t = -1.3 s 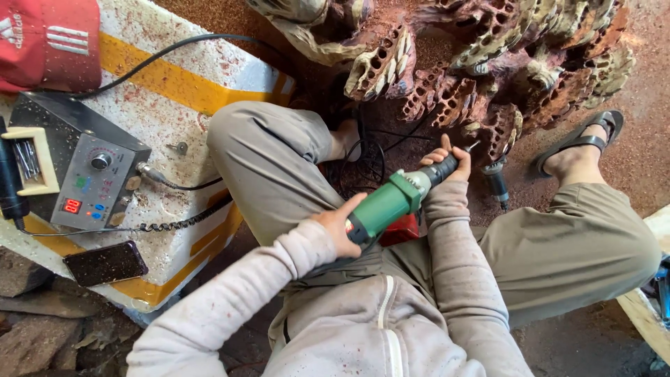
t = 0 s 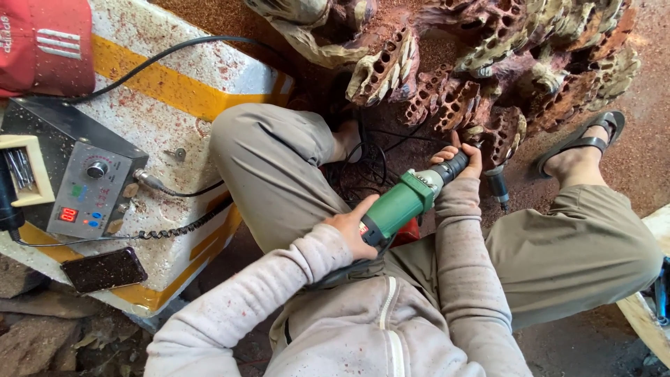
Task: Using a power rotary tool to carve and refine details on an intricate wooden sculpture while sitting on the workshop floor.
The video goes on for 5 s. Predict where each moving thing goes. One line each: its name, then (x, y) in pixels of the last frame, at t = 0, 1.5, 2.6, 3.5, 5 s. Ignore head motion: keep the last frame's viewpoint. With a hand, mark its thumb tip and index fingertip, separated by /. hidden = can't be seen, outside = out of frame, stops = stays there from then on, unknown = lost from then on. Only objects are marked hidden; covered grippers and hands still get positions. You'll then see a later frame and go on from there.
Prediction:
left hand: (379, 255)/(378, 196) (390, 264)/(386, 210) (382, 269)/(380, 215) (384, 266)/(380, 211) (402, 270)/(387, 209)
right hand: (466, 146)/(457, 130) (468, 150)/(454, 139) (459, 155)/(448, 143) (457, 150)/(445, 138) (446, 141)/(435, 135)

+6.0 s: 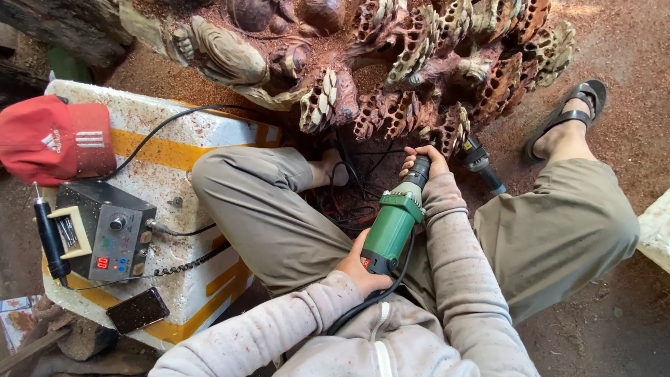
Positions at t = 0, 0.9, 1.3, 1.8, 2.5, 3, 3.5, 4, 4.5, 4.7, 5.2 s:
green rotary grinder: (397, 214) (386, 221) (384, 225) (392, 220) (389, 220) (393, 221) (385, 223) (391, 223) (392, 224) (393, 224) (401, 219)
left hand: (397, 280)/(375, 227) (384, 288)/(364, 233) (375, 290)/(360, 234) (378, 281)/(366, 228) (374, 283)/(364, 230) (384, 285)/(369, 233) (367, 284)/(358, 232) (370, 283)/(364, 234) (366, 284)/(364, 236) (364, 283)/(363, 235) (376, 278)/(370, 230)
right hand: (418, 149)/(407, 147) (413, 157)/(403, 154) (414, 161)/(405, 156) (423, 158)/(414, 152) (421, 160)/(414, 155) (422, 157)/(412, 153) (416, 162)/(409, 156) (425, 164)/(416, 159) (428, 167)/(418, 162) (428, 167)/(419, 162) (433, 159)/(424, 155)

